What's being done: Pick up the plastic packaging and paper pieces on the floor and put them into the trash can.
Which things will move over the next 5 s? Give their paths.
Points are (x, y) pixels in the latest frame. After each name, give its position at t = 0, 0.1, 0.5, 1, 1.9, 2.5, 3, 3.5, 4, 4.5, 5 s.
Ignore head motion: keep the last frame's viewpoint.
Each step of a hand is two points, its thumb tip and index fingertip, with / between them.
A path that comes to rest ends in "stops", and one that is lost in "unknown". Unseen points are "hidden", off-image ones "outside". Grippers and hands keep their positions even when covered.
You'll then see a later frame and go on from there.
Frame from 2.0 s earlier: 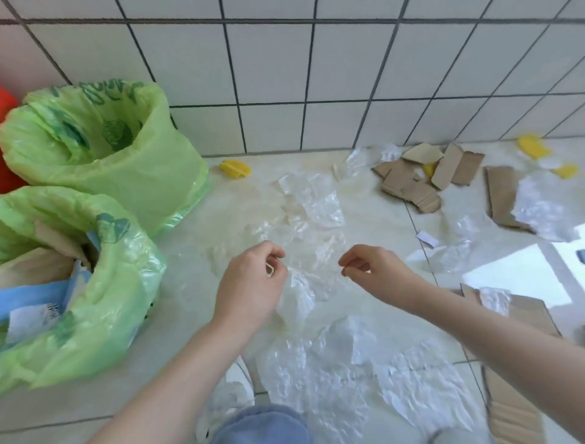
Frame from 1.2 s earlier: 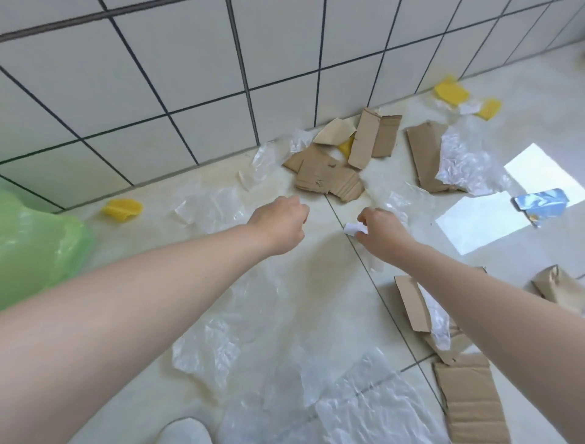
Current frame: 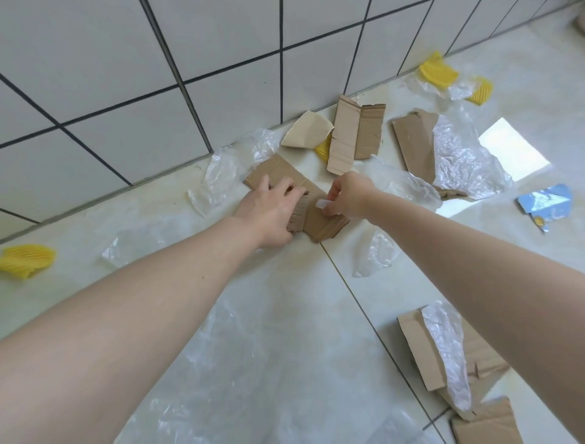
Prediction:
small white paper scrap: (323, 204) (325, 204) (327, 220) (371, 170) (371, 149) (354, 195) (214, 343) outside hidden hidden hidden
long brown cardboard piece: (300, 190) (299, 193) (295, 198) (335, 146) (361, 130) (320, 175) (116, 359) hidden hidden hidden hidden
small brown cardboard piece: (298, 213) (299, 217) (299, 224) (275, 124) (311, 141) (243, 226) (53, 438) hidden hidden hidden hidden
flattened cream paper cup: (307, 131) (307, 131) (307, 131) (307, 131) (319, 124) (255, 205) (45, 406) hidden hidden hidden hidden
folded brown cardboard piece: (356, 134) (356, 134) (356, 134) (356, 134) (389, 117) (331, 193) (214, 361) outside outside outside outside
left hand: (291, 229)/(305, 184) (290, 234)/(307, 189) (298, 243)/(307, 193) (284, 135)/(270, 106) (317, 130)/(301, 128) (252, 213)/(244, 208) (25, 430)/(18, 422) unknown
right hand: (320, 206)/(331, 200) (321, 213)/(330, 200) (311, 221)/(329, 210) (353, 170)/(354, 165) (358, 139)/(370, 141) (341, 186)/(341, 192) (185, 328)/(198, 294) outside unknown

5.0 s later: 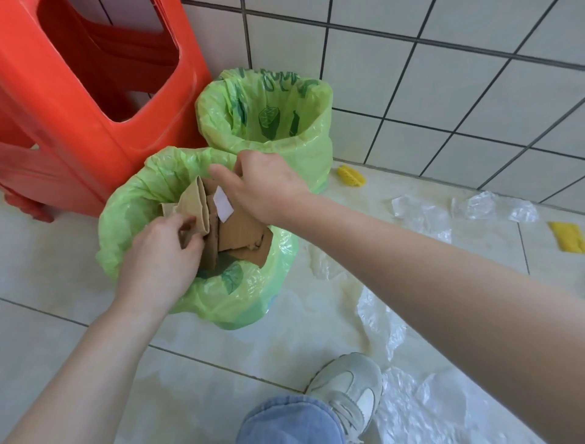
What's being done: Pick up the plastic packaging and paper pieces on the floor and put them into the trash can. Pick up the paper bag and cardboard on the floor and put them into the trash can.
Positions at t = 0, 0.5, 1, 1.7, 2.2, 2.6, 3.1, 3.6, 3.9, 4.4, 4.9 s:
long brown cardboard piece: (239, 224) (264, 226) (288, 228) hidden hidden hidden hidden hidden hidden hidden hidden
flattened cream paper cup: (194, 203) (201, 213) hidden hidden hidden hidden hidden hidden hidden hidden hidden
left hand: (198, 230)/(193, 215) (286, 198)/(294, 180) (488, 358)/(501, 358) outside outside outside outside outside outside outside outside
right hand: (209, 161)/(241, 183) (345, 191)/(334, 200) (553, 354)/(538, 347) outside outside outside outside outside outside outside outside

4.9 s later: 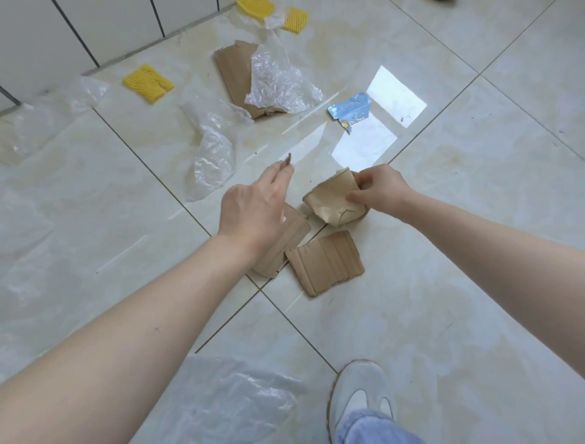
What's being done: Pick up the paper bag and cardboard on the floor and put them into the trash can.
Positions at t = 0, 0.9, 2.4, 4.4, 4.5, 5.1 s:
ridged cardboard piece: (325, 263) (325, 263) (278, 274) hidden hidden hidden
crushed tan paper cup: (335, 199) (343, 279) (300, 241) hidden hidden hidden
folded tan paper cup: (352, 183) (329, 264) (317, 265) hidden hidden hidden
flattened cardboard box with label: (282, 174) (264, 262) (224, 263) hidden hidden hidden
flat brown cardboard scrap: (282, 243) (304, 241) (172, 303) hidden hidden hidden
left hand: (270, 199)/(287, 160) (274, 245)/(255, 248) (204, 244)/(195, 250) unknown
right hand: (350, 195)/(355, 195) (358, 271)/(355, 266) (312, 244)/(318, 242) unknown

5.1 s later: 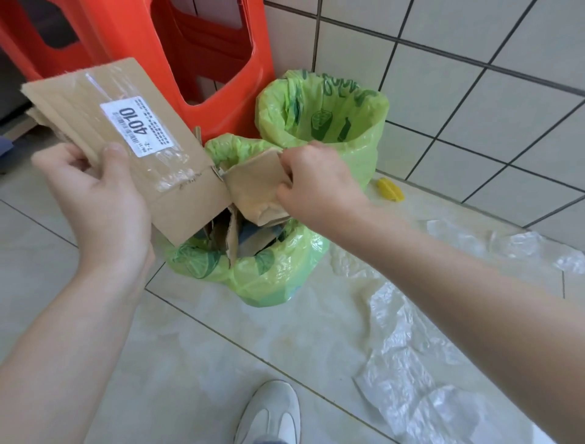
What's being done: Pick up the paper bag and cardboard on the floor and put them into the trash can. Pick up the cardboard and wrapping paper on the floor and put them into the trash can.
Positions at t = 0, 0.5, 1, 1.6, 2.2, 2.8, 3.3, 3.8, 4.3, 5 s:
crushed tan paper cup: (259, 187) (264, 196) (259, 203) (268, 212) stops
flattened cardboard box with label: (133, 146) (166, 119) (216, 147) (230, 179) (259, 192) hidden hidden hidden hidden hidden
left hand: (109, 139)/(100, 144) (203, 168)/(158, 134) (220, 200)/(205, 180) (247, 210)/(230, 181) (264, 194)/(262, 177) (572, 376)/(576, 369) outside outside outside outside
right hand: (295, 181)/(292, 185) (283, 184)/(276, 162) (264, 179)/(263, 156) (240, 152)/(239, 138) (295, 188)/(292, 158) outside outside outside outside outside

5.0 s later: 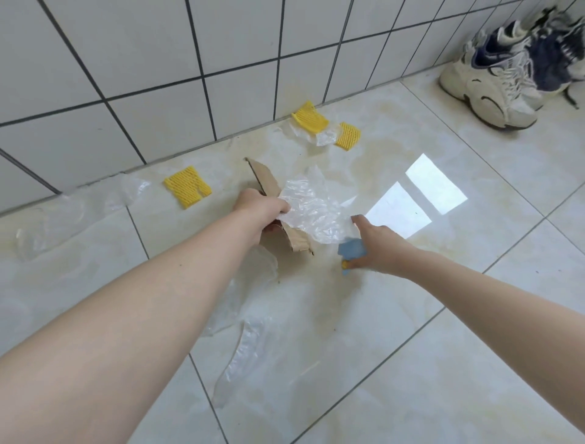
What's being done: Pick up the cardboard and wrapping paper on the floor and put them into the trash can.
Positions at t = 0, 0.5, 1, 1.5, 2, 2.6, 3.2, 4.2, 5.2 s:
torn taped cardboard panel: (277, 206) (205, 229) (44, 273) (62, 264) (28, 272) outside hidden hidden hidden
crinkled shiny plastic film: (317, 208) (256, 239) (145, 273) (174, 274) stops
blue paper packaging: (351, 252) (294, 265) (284, 257) (270, 221) (269, 258) outside hidden hidden hidden
colorful printed carton scrap: hidden (289, 206) (289, 206) hidden hidden (12, 360) hidden hidden hidden
left hand: (287, 209)/(277, 205) (220, 220)/(203, 211) (12, 212)/(27, 244) (77, 226)/(68, 240) (45, 235)/(37, 243) outside unknown
right hand: (342, 265)/(350, 220) (292, 261)/(265, 243) (286, 271)/(289, 237) (268, 218)/(269, 200) (259, 248)/(266, 239) outside unknown

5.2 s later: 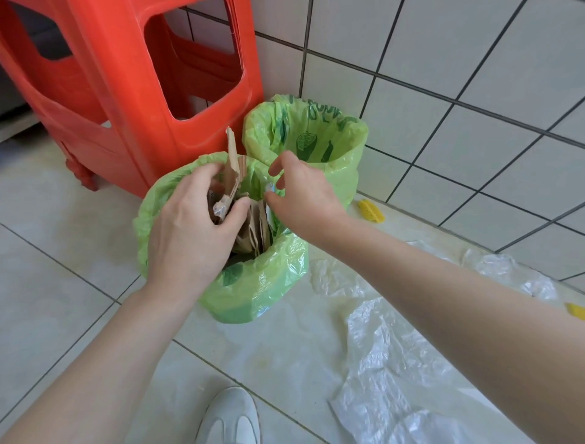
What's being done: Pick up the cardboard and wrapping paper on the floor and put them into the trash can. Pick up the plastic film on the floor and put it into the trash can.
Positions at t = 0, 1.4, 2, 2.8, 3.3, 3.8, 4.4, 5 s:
torn taped cardboard panel: (229, 179) (242, 202) hidden hidden hidden hidden hidden hidden
blue paper packaging: (271, 192) (292, 208) hidden hidden hidden hidden hidden hidden
crumpled clear plastic film: (415, 441) (415, 441) (415, 441) (415, 433) outside (375, 429) (398, 441) (409, 387)
left hand: (245, 196)/(225, 159) (404, 329)/(412, 325) outside outside (427, 419)/(416, 424) outside/(397, 390) (402, 434)/(405, 427) (425, 389)/(413, 381)
right hand: (267, 188)/(271, 171) (463, 373)/(450, 362) outside outside outside outside/(449, 426) outside/(481, 439) outside

